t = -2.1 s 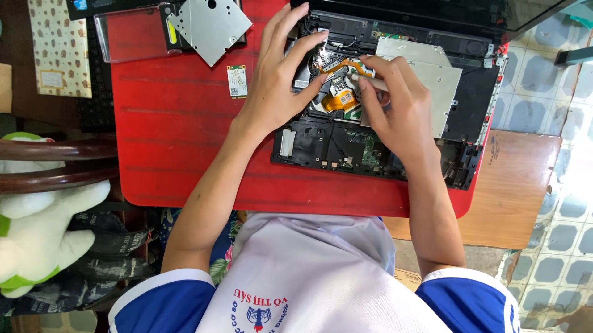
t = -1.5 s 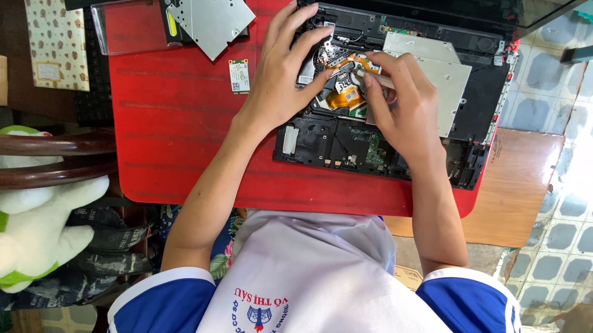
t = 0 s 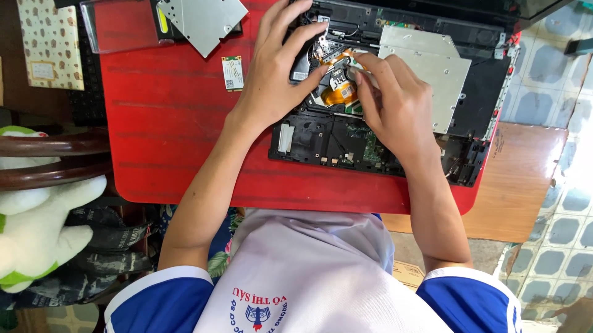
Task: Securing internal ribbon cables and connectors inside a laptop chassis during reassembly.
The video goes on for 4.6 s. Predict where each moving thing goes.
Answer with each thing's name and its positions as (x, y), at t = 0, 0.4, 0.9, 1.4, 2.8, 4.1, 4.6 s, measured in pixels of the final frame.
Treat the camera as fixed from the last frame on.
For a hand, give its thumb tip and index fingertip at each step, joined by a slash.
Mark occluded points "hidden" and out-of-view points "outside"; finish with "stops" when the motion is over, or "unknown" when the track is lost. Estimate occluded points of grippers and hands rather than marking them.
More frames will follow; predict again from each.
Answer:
left hand: (325, 59)/(325, 24) (326, 60)/(325, 24) (326, 59)/(326, 24) (325, 60)/(325, 27) (325, 59)/(325, 26) (325, 58)/(326, 25) (319, 49)/(323, 25)

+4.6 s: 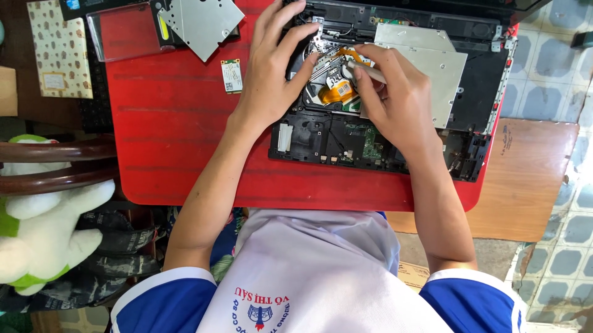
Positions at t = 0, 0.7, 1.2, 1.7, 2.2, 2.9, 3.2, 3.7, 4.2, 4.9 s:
left hand: (313, 50)/(316, 26) (315, 50)/(313, 17) (322, 52)/(320, 27) (320, 51)/(323, 35) (318, 49)/(320, 26) (314, 49)/(313, 23) (313, 47)/(310, 21) (327, 62)/(320, 26) (319, 54)/(317, 28) (318, 54)/(312, 59)
right hand: (361, 68)/(358, 51) (352, 74)/(350, 56) (351, 69)/(349, 54) (338, 51)/(342, 35) (346, 48)/(333, 21) (340, 48)/(335, 41) (346, 51)/(336, 35) stops

